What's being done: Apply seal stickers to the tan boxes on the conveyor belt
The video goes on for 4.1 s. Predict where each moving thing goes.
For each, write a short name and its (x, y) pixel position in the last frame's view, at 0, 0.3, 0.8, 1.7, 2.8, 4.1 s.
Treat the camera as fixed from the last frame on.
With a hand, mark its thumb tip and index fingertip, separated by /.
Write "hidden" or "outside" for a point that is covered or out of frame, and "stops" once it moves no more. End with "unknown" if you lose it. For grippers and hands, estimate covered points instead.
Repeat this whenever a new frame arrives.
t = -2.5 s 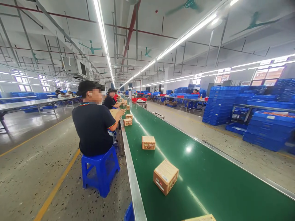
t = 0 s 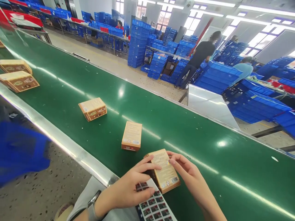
sheet of seal stickers: (154, 206) (159, 213) outside outside outside outside
tan box: (163, 170) (170, 177) (179, 184) outside stops
tan box: (132, 136) (132, 136) (132, 136) (132, 136) (190, 171) outside
left hand: (154, 193)/(146, 198) (161, 203)/(151, 212) (171, 214)/(156, 214) (159, 185)/(151, 202) (190, 207)/(182, 218) (173, 189)/(166, 200)
right hand: (170, 157)/(169, 166) (177, 163)/(175, 171) (188, 166)/(193, 164) (167, 195)/(163, 196) (197, 162)/(197, 167) (181, 197)/(175, 194)

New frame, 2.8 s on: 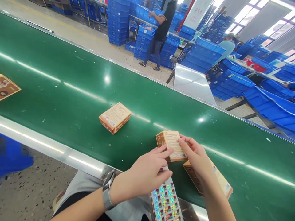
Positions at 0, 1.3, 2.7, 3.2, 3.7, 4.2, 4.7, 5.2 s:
sheet of seal stickers: (165, 200) (159, 190) (157, 200) (165, 198) (151, 180) (144, 179) (106, 186) (126, 189)
tan box: (171, 146) (235, 182) (235, 182) (235, 182) (235, 182) hidden hidden hidden
tan box: (115, 118) (115, 118) (158, 146) (189, 160) (189, 160) (189, 160) (189, 160) hidden
tan box: (8, 87) (8, 87) (8, 87) (8, 87) (8, 87) (8, 87) (96, 138) (106, 142)
left hand: (171, 174)/(164, 184) (157, 164)/(151, 174) (169, 192)/(162, 196) (167, 183)/(165, 184) (149, 171)/(147, 173) (140, 163)/(138, 170) (97, 174)/(101, 175) (128, 187)/(130, 182)
right hand: (179, 138)/(178, 142) (163, 169)/(159, 167) (167, 139)/(167, 145) (185, 146)/(184, 143) (158, 172)/(155, 162) (154, 169)/(151, 171) (129, 136)/(129, 127) (125, 127)/(126, 130)

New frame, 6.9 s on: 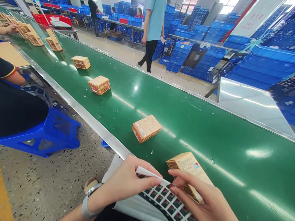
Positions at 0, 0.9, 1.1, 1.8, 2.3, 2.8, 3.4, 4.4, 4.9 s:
sheet of seal stickers: (165, 198) (142, 197) (148, 192) (162, 194) (170, 201) (165, 187) (163, 186) (151, 190) (158, 197)
tan box: (147, 128) (155, 136) (154, 138) (167, 147) (180, 157) (267, 208) stops
tan box: (100, 85) (100, 85) (100, 85) (100, 85) (100, 85) (100, 85) (100, 85) (146, 134) (151, 141)
left hand: (162, 184)/(161, 184) (157, 213)/(167, 218) (162, 208)/(165, 204) (173, 209)/(178, 207) (183, 219)/(188, 217) (161, 171)/(160, 176) (158, 167)/(155, 173) (153, 186)/(155, 183) (157, 192)/(162, 190)
right hand: (174, 186)/(168, 176) (159, 137)/(170, 122) (165, 135)/(166, 129) (174, 139)/(174, 144) (192, 143)/(194, 143) (174, 179)/(175, 186) (176, 175)/(170, 175) (148, 133)/(150, 110) (165, 137)/(163, 140)

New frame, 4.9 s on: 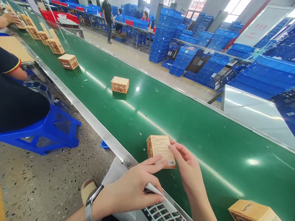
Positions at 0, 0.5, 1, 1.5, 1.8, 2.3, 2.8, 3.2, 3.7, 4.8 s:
sheet of seal stickers: (161, 209) (167, 217) outside (162, 192) (172, 206) (169, 196) (169, 197) (167, 194) (162, 190) hidden
tan box: (161, 152) (171, 161) (188, 175) outside outside outside outside outside outside hidden
tan box: (120, 85) (120, 85) (120, 85) (120, 85) (120, 85) (120, 85) (120, 85) (120, 85) (120, 85) (166, 147)
left hand: (161, 203)/(166, 201) (177, 218)/outside outside (155, 168)/(161, 154) (173, 185)/(168, 188) (164, 179)/(162, 182) (163, 178)/(161, 184) (162, 177)/(160, 183) (158, 173)/(155, 181) unknown
right hand: (171, 145)/(167, 147) (179, 153)/(177, 157) (203, 164)/(200, 162) (179, 192)/(174, 179) (180, 195)/(172, 178) (185, 193)/(181, 203) (185, 188)/(182, 197) (185, 189)/(182, 182) (187, 188)/(177, 184) (166, 135)/(160, 118)

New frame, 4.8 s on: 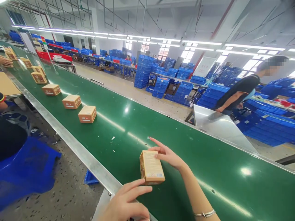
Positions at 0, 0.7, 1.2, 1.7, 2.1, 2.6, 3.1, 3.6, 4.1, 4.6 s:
sheet of seal stickers: hidden outside outside outside outside outside (148, 220) (135, 209) (133, 185) (142, 200)
tan box: (152, 167) (168, 186) (178, 195) (188, 204) (203, 215) (203, 215) (203, 215) hidden hidden hidden
tan box: (88, 114) (88, 114) (88, 114) (88, 114) (88, 114) (88, 114) (88, 114) (124, 140) (124, 142) (130, 147)
right hand: (153, 155)/(148, 139) (173, 170)/(168, 170) (184, 181)/(182, 186) (194, 185)/(202, 184) (213, 206)/(210, 203) (179, 216)/(174, 218) (176, 169)/(171, 167) (134, 133)/(134, 134) (139, 139)/(140, 140) (146, 143)/(147, 145)

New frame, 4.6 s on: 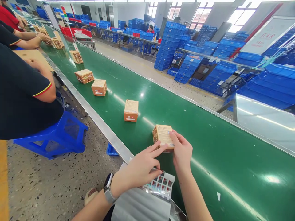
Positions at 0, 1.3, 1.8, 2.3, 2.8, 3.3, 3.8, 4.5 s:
sheet of seal stickers: (161, 184) (177, 214) (187, 220) (169, 198) (173, 205) (176, 198) (182, 205) outside
tan box: (164, 138) (197, 160) (221, 176) outside stops
tan box: (131, 110) (131, 110) (131, 110) (131, 110) (131, 110) (177, 146) (186, 154) (202, 166)
left hand: (161, 173)/(158, 179) (177, 202)/(172, 201) (187, 212)/(180, 209) (167, 180)/(166, 187) (170, 183)/(167, 191) (172, 177)/(172, 186) (185, 185)/(181, 191) (201, 204)/(194, 204)

